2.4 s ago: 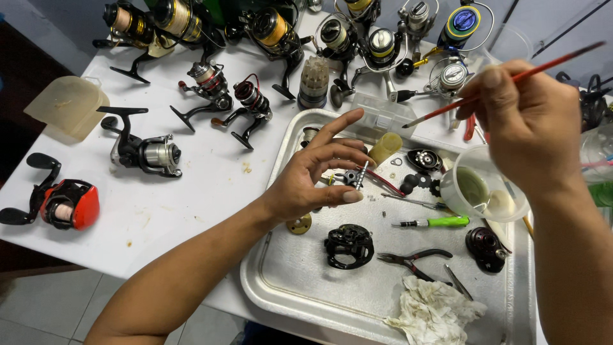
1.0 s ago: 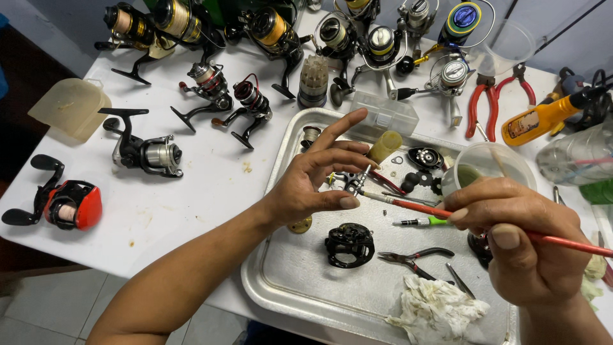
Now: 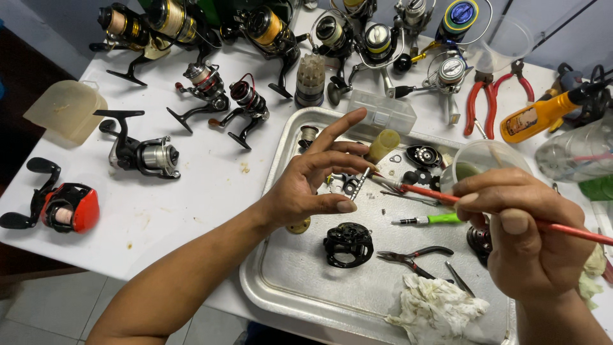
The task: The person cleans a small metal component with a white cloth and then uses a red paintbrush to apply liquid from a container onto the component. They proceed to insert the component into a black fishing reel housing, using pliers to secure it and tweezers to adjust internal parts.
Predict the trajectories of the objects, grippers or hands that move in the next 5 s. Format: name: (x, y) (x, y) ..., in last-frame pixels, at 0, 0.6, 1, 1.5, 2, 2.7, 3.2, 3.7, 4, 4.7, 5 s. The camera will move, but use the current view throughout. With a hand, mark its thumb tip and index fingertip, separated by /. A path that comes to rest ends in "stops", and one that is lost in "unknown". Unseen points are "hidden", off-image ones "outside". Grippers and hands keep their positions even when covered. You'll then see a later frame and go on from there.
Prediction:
red paintbrush: (496, 213) (441, 115) (396, 138) stops
silver grooved metal shaft: (359, 184) (362, 187) (371, 210) (384, 226) (388, 228) (368, 198) (360, 237) (371, 251) (365, 249) (343, 240) (328, 231)
black fishing reel housing: (348, 245) (348, 245) (348, 245) (348, 245) (348, 245) (348, 245) (370, 238) (391, 208) (397, 212) (408, 221) (409, 228)
left hand: (350, 207)/(366, 169) (356, 211)/(368, 171) (368, 235)/(377, 192) (387, 249)/(389, 204) (389, 242)/(390, 210) (367, 221)/(374, 179) (348, 261)/(375, 224) (356, 274)/(385, 239) (348, 269)/(381, 235) (320, 253)/(368, 231) (298, 245)/(355, 229)
right hand: (514, 211)/(472, 203) (424, 110)/(421, 116) (420, 157)/(436, 132) (399, 243)/(395, 239) (402, 231)/(397, 225) (361, 273)/(362, 224) (376, 261)/(379, 223) (398, 225)/(396, 197) (425, 260)/(429, 226) (423, 303)/(429, 291) (415, 274)/(418, 246)

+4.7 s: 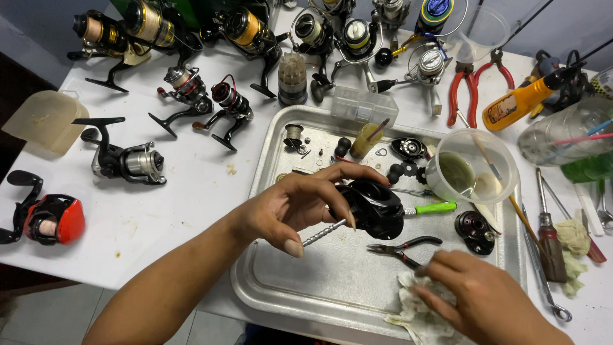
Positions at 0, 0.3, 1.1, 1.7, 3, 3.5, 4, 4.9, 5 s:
silver grooved metal shaft: (323, 233) (307, 225) (350, 246) (361, 248) (374, 237) (371, 255) (363, 268) (363, 274) (368, 277)
black fishing reel housing: (372, 208) (373, 214) (379, 204) (380, 201) (384, 196) (386, 210) (389, 228) stops
left hand: (299, 248)/(348, 224) (276, 240)/(334, 221) (329, 267)/(366, 228) (342, 270)/(373, 230) (361, 262)/(383, 220) (355, 277)/(382, 240) (341, 284)/(378, 257) (341, 293)/(380, 264) (346, 295)/(384, 267)
right hand: (415, 293)/(421, 281) (406, 265)/(407, 237) (396, 240)/(406, 206) (402, 230)/(407, 204) (402, 223)/(401, 198) (403, 233)/(404, 211) (399, 253)/(414, 233) (413, 273)/(419, 240) (415, 277)/(417, 239)

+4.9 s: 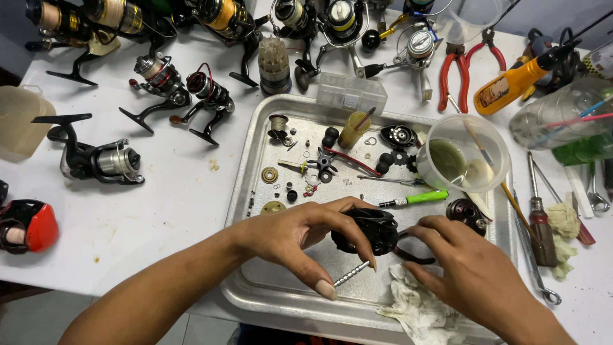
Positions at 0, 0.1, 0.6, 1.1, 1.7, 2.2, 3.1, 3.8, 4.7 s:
silver grooved metal shaft: (351, 274) (355, 278) (347, 266) (345, 265) (355, 270) (357, 272) (359, 276) (356, 268) (360, 257)
black fishing reel housing: (367, 232) (368, 232) (365, 229) (367, 226) (364, 224) (363, 225) (363, 230) (362, 225) (363, 206)
dark-handled needle-nose pliers: (402, 249) (402, 249) (404, 248) (448, 263) (413, 237) (413, 237) (411, 243) (422, 240) (395, 231)
left hand: (328, 295)/(368, 263) (332, 298)/(372, 266) (323, 287)/(364, 255) (321, 285)/(360, 253) (334, 294)/(370, 256) (335, 295)/(371, 258) (340, 300)/(373, 261) (336, 295)/(370, 255) (342, 284)/(370, 239)
right hand: (405, 264)/(410, 230) (407, 268)/(408, 229) (416, 269)/(414, 241) (451, 274)/(462, 248) (441, 248)/(447, 231) (444, 253)/(447, 236) (439, 260)/(443, 239) (448, 258)/(452, 228) (392, 245)/(399, 216)

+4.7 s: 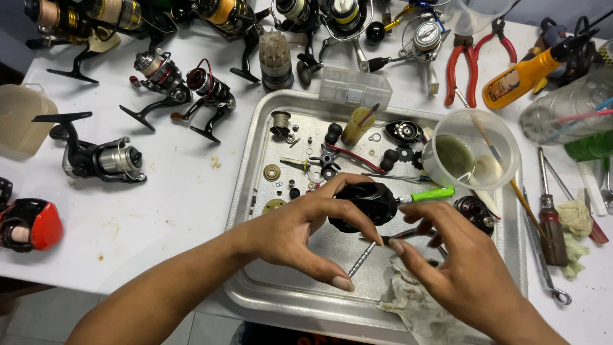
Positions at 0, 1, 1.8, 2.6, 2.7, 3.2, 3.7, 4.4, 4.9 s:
silver grooved metal shaft: (361, 260) (362, 258) (368, 252) (373, 250) (373, 250) (371, 238) (371, 229) (391, 199) (382, 195)
black fishing reel housing: (365, 206) (371, 219) (371, 223) (372, 200) (371, 200) (366, 194) (366, 200) stops
left hand: (343, 287)/(372, 240) (343, 284)/(374, 242) (353, 272)/(376, 236) (359, 278)/(378, 229) (362, 278)/(379, 230) (363, 264)/(371, 219) (359, 255)/(369, 214) (355, 222)/(373, 197) (355, 222)/(358, 148)
right hand: (396, 245)/(402, 215) (398, 211)/(388, 208) (392, 210)/(382, 205) (401, 247)/(412, 231) (401, 248)/(408, 234) (383, 268)/(382, 259) (377, 254)/(375, 244) (406, 208)/(414, 203) (395, 202)/(400, 195)

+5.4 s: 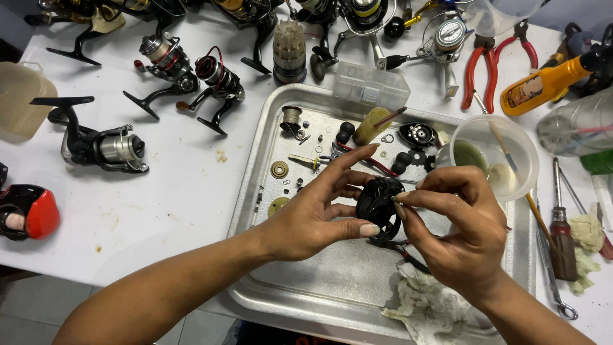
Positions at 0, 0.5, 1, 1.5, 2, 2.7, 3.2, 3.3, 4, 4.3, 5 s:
black fishing reel housing: (380, 207) (380, 206) (381, 209) (375, 202) (373, 202) (374, 204) (377, 201) (378, 201) (386, 205) (391, 212) (394, 227)
left hand: (373, 229)/(374, 149) (372, 229)/(373, 148) (371, 231)/(374, 149) (373, 229)/(368, 147) (373, 231)/(368, 147) (373, 232)/(367, 146) (377, 234)/(364, 145) (374, 231)/(362, 148) (378, 241)/(370, 155) (375, 246)/(373, 159) (374, 254)/(384, 189)
right hand: (401, 203)/(406, 193) (407, 207)/(412, 190) (402, 202)/(409, 189) (393, 208)/(410, 197) (401, 204)/(401, 201) (402, 206)/(404, 205) (402, 218)/(409, 212) (401, 215)/(409, 213) (414, 223)/(417, 209) (412, 232)/(432, 188) (411, 251)/(409, 199)

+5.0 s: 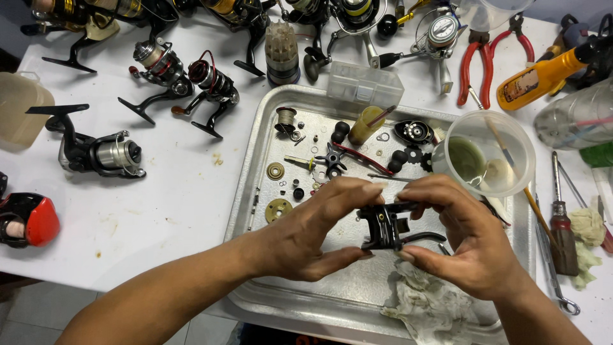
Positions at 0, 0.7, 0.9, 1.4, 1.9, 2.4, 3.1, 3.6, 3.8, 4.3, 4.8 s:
black fishing reel housing: (385, 226) (389, 251) (389, 254) (389, 254) (382, 255) (382, 237) (383, 232) (382, 233) (380, 233) (367, 220) (326, 206)
left hand: (366, 254)/(372, 189) (379, 306)/(397, 319) (381, 308)/(394, 321) (365, 269)/(393, 301) (369, 271)/(389, 238) (369, 268)/(374, 164) (376, 261)/(375, 167) (373, 258)/(375, 177) (369, 254)/(369, 182) (355, 232)/(352, 165) (315, 214)/(312, 156)
right hand: (403, 249)/(401, 198) (396, 281)/(411, 258) (394, 284)/(410, 261) (394, 283)/(407, 259) (399, 280)/(404, 232) (396, 254)/(389, 213) (397, 246)/(391, 208) (392, 245)/(389, 209) (394, 245)/(387, 208) (403, 223)/(397, 198) (405, 209)/(406, 191)

